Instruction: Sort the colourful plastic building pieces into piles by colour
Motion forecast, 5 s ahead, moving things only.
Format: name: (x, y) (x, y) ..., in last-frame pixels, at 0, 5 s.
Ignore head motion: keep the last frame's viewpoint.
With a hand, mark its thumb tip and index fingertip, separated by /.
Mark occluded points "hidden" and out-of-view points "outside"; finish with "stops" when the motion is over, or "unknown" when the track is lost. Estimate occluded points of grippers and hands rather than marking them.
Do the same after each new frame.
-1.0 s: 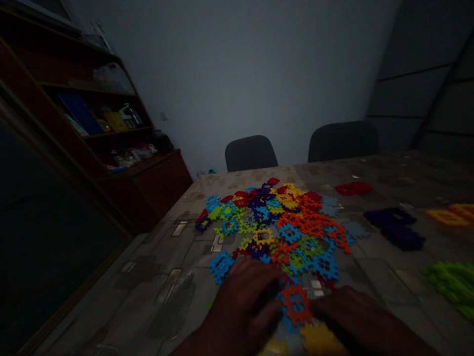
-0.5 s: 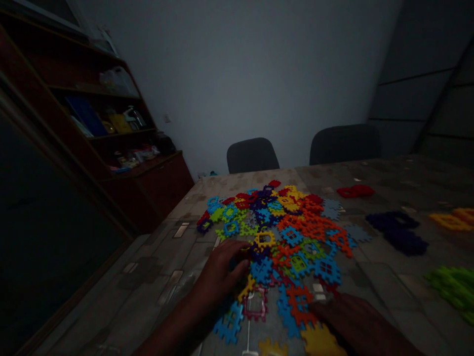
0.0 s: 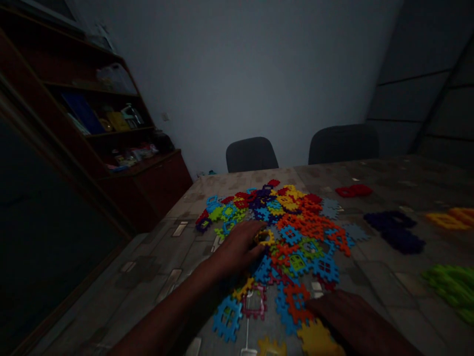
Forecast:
yellow square-frame building piece: (265, 237) (240, 343)
left hand: (262, 249)/(269, 228) (225, 353)/(243, 312)

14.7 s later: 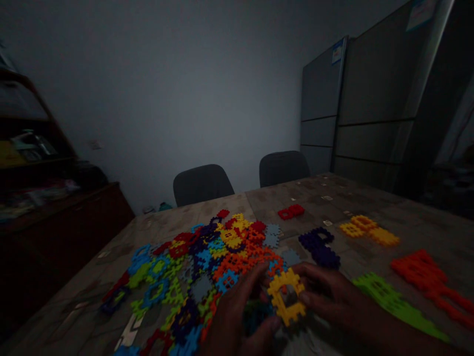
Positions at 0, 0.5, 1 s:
yellow square-frame building piece: (287, 296) (281, 324) (251, 333)
left hand: (268, 319)/(265, 267) (264, 310)/(266, 300) (249, 325)/(241, 319)
right hand: (295, 297)/(279, 284) (288, 329)/(260, 295) (284, 316)/(268, 296)

